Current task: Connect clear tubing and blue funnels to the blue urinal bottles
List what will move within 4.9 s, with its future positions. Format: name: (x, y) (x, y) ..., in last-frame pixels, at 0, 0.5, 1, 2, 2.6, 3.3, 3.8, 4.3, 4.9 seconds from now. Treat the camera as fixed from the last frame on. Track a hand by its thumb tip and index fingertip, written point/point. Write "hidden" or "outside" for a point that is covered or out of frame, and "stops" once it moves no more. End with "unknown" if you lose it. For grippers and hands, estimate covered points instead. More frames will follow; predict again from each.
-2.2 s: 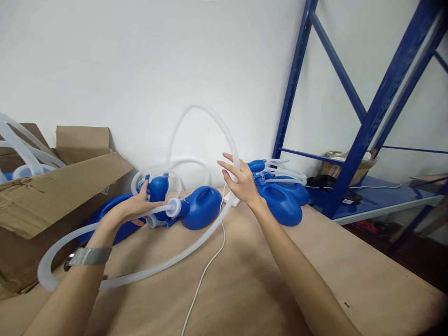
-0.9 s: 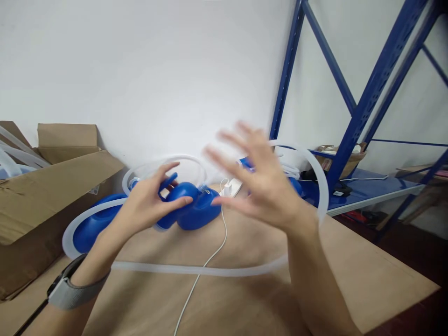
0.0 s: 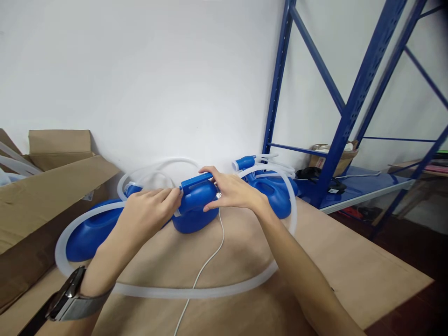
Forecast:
blue funnel with handle: (198, 194) (191, 202) (216, 221) hidden (193, 204) (197, 195) (192, 197) (205, 185) (224, 201)
long clear tubing: (217, 292) (207, 290) (286, 265) hidden (217, 324) (218, 326) (220, 327) (216, 330) (223, 326)
translucent round lid: hidden hidden hidden hidden (182, 200) (180, 186) (167, 191) (163, 192) (194, 238)
white plastic ring: hidden hidden hidden hidden hidden hidden hidden (186, 183) (206, 206)
left hand: (175, 195)/(173, 200) (188, 208)/(201, 200) (205, 222)/(208, 228) unknown
right hand: (201, 213)/(195, 172) (197, 204)/(187, 192) (97, 334)/(106, 247) (138, 264)/(128, 226) (185, 193)/(209, 193) (190, 178)/(212, 184) (183, 184)/(207, 190) (201, 171)/(226, 179) (212, 193)/(232, 190)

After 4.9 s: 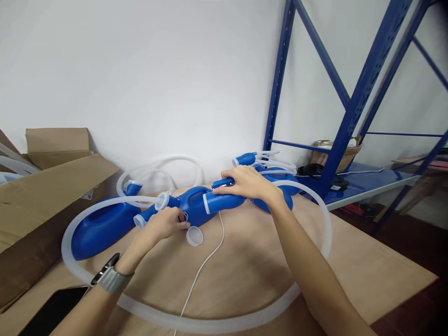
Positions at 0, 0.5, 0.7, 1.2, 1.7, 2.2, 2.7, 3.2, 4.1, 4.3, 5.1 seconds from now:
blue funnel with handle: (224, 199) (217, 201) (215, 206) (231, 215) (237, 220) (243, 223) stops
long clear tubing: (224, 326) (223, 327) (223, 327) (225, 324) (228, 316) (228, 316) (228, 316) (228, 316) (222, 321) (227, 321) (227, 321)
translucent round lid: (195, 236) (190, 255) stops
white plastic ring: (206, 203) (195, 204) (189, 209) (180, 230) (173, 272) stops
white plastic ring: (162, 201) (162, 201) (162, 201) (162, 201) (162, 201) (162, 201) (162, 201) (162, 201) (162, 201) (162, 201) (166, 210)
blue urinal bottle: (194, 205) (194, 205) (194, 205) (194, 205) (194, 205) (193, 208) (197, 210) (200, 217) stops
left hand: (194, 224)/(184, 223) (203, 212)/(194, 220) (196, 216)/(181, 224) (180, 241)/(173, 241) (179, 220)/(177, 219) (161, 208)/(171, 191) (163, 210)/(179, 195) (162, 209)/(180, 196) (129, 218)/(141, 187) (150, 221)/(153, 199) (172, 219)/(156, 218)
right hand: (212, 191)/(233, 188) (204, 192)/(227, 189) (203, 199)/(231, 190) (221, 208)/(235, 202) (217, 208)/(213, 196) (175, 202)/(175, 191) (180, 196)/(181, 199) (182, 195)/(182, 196) (177, 198)/(181, 199) stops

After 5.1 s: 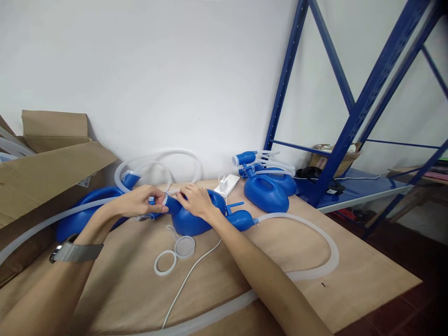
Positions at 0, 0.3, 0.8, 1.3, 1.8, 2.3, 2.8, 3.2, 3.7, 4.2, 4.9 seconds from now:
white plastic ring: (165, 200) (162, 200) (162, 199) (160, 196) (161, 196) (160, 195) (160, 197) (160, 200) (158, 201) (157, 197) (156, 192)
left hand: (169, 211)/(153, 209) (166, 212)/(150, 212) (165, 212)/(150, 212) (164, 205)/(155, 208) (162, 205)/(153, 203) (162, 206)/(160, 189) (163, 208)/(160, 193) (161, 212)/(161, 196) (162, 214)/(160, 201) unknown
right hand: (176, 193)/(179, 196) (175, 193)/(179, 197) (177, 191)/(179, 195) (180, 188)/(181, 192) (180, 187)/(181, 191) (179, 188)/(180, 192) (179, 190)/(180, 193) (178, 190)/(179, 193) (178, 190)/(180, 194) (180, 189)/(180, 194) (233, 217)/(228, 197)

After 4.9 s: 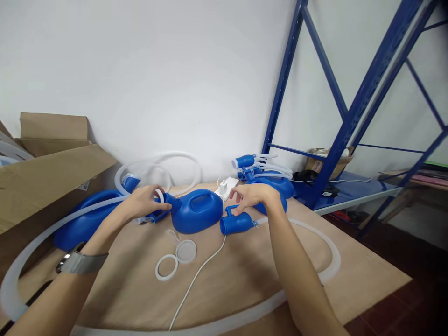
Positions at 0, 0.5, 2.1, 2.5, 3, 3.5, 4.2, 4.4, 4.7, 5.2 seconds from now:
blue funnel with handle: (237, 222) (222, 207) (173, 169) (174, 169) (176, 170) (182, 180) (191, 193) (193, 192) (197, 192) (197, 200)
long clear tubing: (227, 324) (307, 314) (297, 290) (301, 291) (305, 295) (305, 294) (306, 296) (308, 295) (315, 299) (319, 302)
white plastic ring: (159, 196) (162, 188) (145, 180) (146, 181) (147, 181) (155, 190) (165, 202) (163, 204) (170, 204) (171, 220)
left hand: (172, 205)/(164, 197) (180, 193)/(168, 169) (175, 179)/(160, 157) unknown
right hand: (234, 220)/(229, 200) (229, 225)/(220, 202) (208, 171)/(207, 192) (207, 175)/(211, 186) (204, 177)/(210, 188) (225, 161)/(213, 168) (240, 160)/(247, 180) (245, 155)/(254, 177) (248, 156)/(261, 173) (242, 157)/(257, 173)

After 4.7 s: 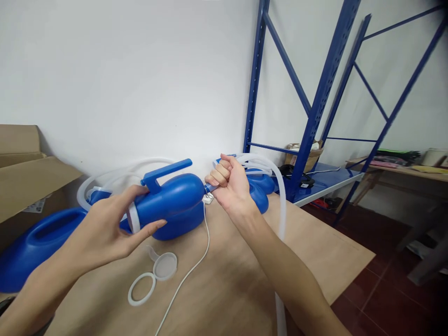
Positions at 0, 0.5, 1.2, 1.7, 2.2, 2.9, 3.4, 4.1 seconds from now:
blue funnel with handle: (169, 200) (170, 208) (126, 186) (127, 229) (128, 233) (152, 237) (159, 242) (174, 225)
long clear tubing: (279, 303) (285, 306) outside outside stops
white plastic ring: (133, 217) (137, 236) (65, 207) (79, 254) (77, 259) (107, 268) (110, 271) (125, 263)
left hand: (161, 220)/(154, 196) (153, 226)/(144, 211) (116, 201)/(101, 184) (123, 233)/(113, 227) (117, 234)/(113, 235) (138, 245)/(135, 239) (142, 250)/(138, 236) (147, 251)/(132, 247)
right hand: (220, 156)/(234, 173) (215, 158)/(230, 173) (233, 161)/(223, 164) (250, 267)/(233, 240) outside (203, 305)/(183, 296) (169, 240)/(172, 219) (189, 216)/(183, 224)

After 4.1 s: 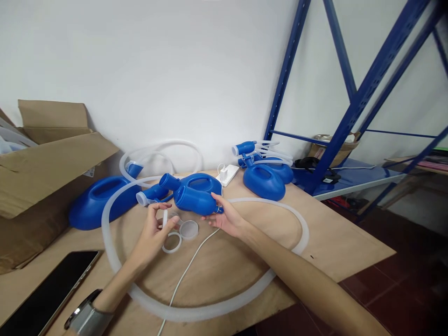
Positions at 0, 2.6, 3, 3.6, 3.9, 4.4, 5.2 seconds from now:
blue funnel with handle: (196, 200) (210, 223) (210, 223) (204, 223) (205, 220) (198, 224) (202, 225)
white plastic ring: (171, 242) (171, 242) (171, 242) (172, 240) (174, 224) (185, 224) (190, 225)
white plastic ring: (165, 219) (166, 178) (164, 181) (167, 179) stops
blue urinal bottle: (201, 185) (197, 195) (197, 195) (201, 192) stops
left hand: (178, 215)/(164, 211) (175, 180)/(170, 167) (169, 180)/(157, 168) (177, 247)/(177, 233) (180, 226)/(179, 219) (189, 225)/(186, 213) (195, 231)/(191, 213)
right hand: (210, 193)/(204, 199) (207, 190)/(216, 182) (208, 188)/(216, 181) (200, 231)/(196, 213) (201, 235)/(198, 209) (192, 240)/(191, 211) (194, 243)/(192, 212)

